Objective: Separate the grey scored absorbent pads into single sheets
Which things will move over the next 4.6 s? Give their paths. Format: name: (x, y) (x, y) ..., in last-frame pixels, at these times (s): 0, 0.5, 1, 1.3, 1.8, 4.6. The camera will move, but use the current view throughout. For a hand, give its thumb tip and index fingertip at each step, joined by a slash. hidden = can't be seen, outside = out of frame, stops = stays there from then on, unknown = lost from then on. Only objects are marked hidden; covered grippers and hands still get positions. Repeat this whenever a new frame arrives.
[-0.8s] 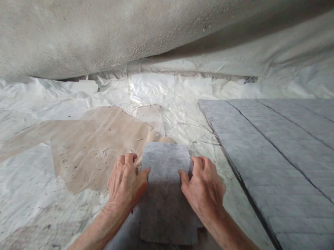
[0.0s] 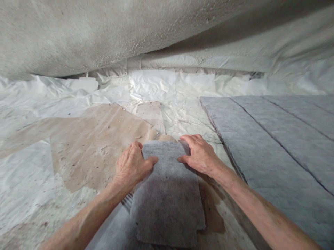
left hand: (153, 155)/(143, 148) (151, 154)/(144, 154) (153, 151)/(156, 141) (152, 151)/(157, 136) (153, 151)/(155, 136) unknown
right hand: (182, 158)/(181, 139) (183, 158)/(182, 140) (180, 151)/(175, 141) (180, 144)/(178, 144) (178, 144)/(177, 144) unknown

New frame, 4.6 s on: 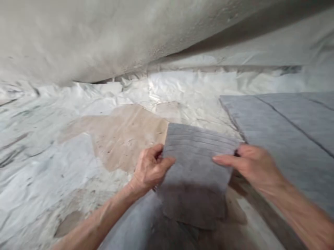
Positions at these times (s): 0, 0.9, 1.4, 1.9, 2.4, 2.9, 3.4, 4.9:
stack of grey absorbent pads: hidden (122, 166) (117, 162) (117, 164) (120, 169) (125, 171) (123, 171) (121, 173)

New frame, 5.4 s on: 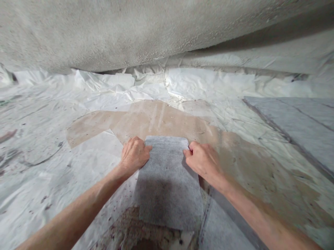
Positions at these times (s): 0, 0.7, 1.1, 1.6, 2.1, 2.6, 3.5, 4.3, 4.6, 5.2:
left hand: (149, 145)/(144, 152) (153, 149)/(150, 144) (154, 148)/(146, 147) (148, 152)/(138, 159) (147, 154)/(138, 160) (146, 153)/(140, 161) (147, 153)/(143, 150) (146, 154)/(138, 159) (146, 154)/(141, 158) (148, 160)/(145, 154)
right hand: (186, 152)/(190, 154) (182, 153)/(187, 148) (184, 152)/(184, 150) (187, 157)/(197, 162) (188, 159)/(196, 163) (187, 157)/(193, 162) (186, 157)/(187, 157) (187, 158)/(194, 162) (186, 157)/(192, 162) (185, 163)/(188, 157)

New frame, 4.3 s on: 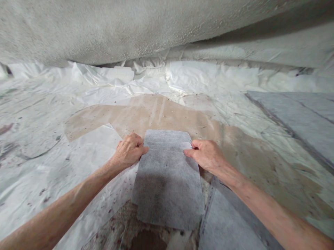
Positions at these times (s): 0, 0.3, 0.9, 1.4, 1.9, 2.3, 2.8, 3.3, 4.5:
stack of grey absorbent pads: (232, 221) (232, 221) (232, 221) (232, 221) (232, 221) (232, 221) (232, 221) (232, 221) outside
left hand: (147, 148)/(138, 153) (146, 148)/(141, 152) (149, 154)/(146, 148) (147, 152)/(137, 158) (145, 152)/(138, 159) (147, 160)/(147, 150) (144, 156)/(134, 162) (143, 156)/(135, 161) (170, 184)/(171, 166)
right hand: (188, 152)/(195, 156) (187, 152)/(194, 156) (186, 157)/(189, 151) (190, 157)/(201, 162) (190, 157)/(195, 163) (189, 163)/(187, 152) (190, 159)/(195, 165) (190, 160)/(193, 163) (276, 242)/(278, 211)

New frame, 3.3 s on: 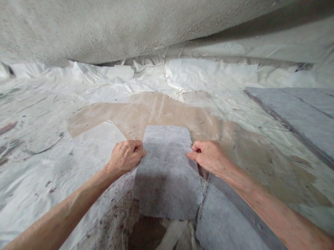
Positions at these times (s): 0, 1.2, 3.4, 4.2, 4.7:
stack of grey absorbent pads: (167, 172) (166, 161) stops
stack of grey absorbent pads: (230, 217) outside outside hidden hidden
left hand: (143, 151)/(136, 156) (169, 176)/(170, 159) unknown
right hand: (189, 155)/(193, 157) (271, 229)/(273, 200) unknown

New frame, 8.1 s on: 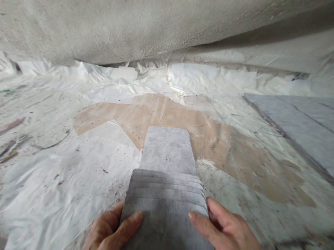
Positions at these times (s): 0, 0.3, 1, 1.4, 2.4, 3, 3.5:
stack of grey absorbent pads: hidden (164, 202) (166, 196) (168, 199) (166, 204) (167, 208) (167, 211)

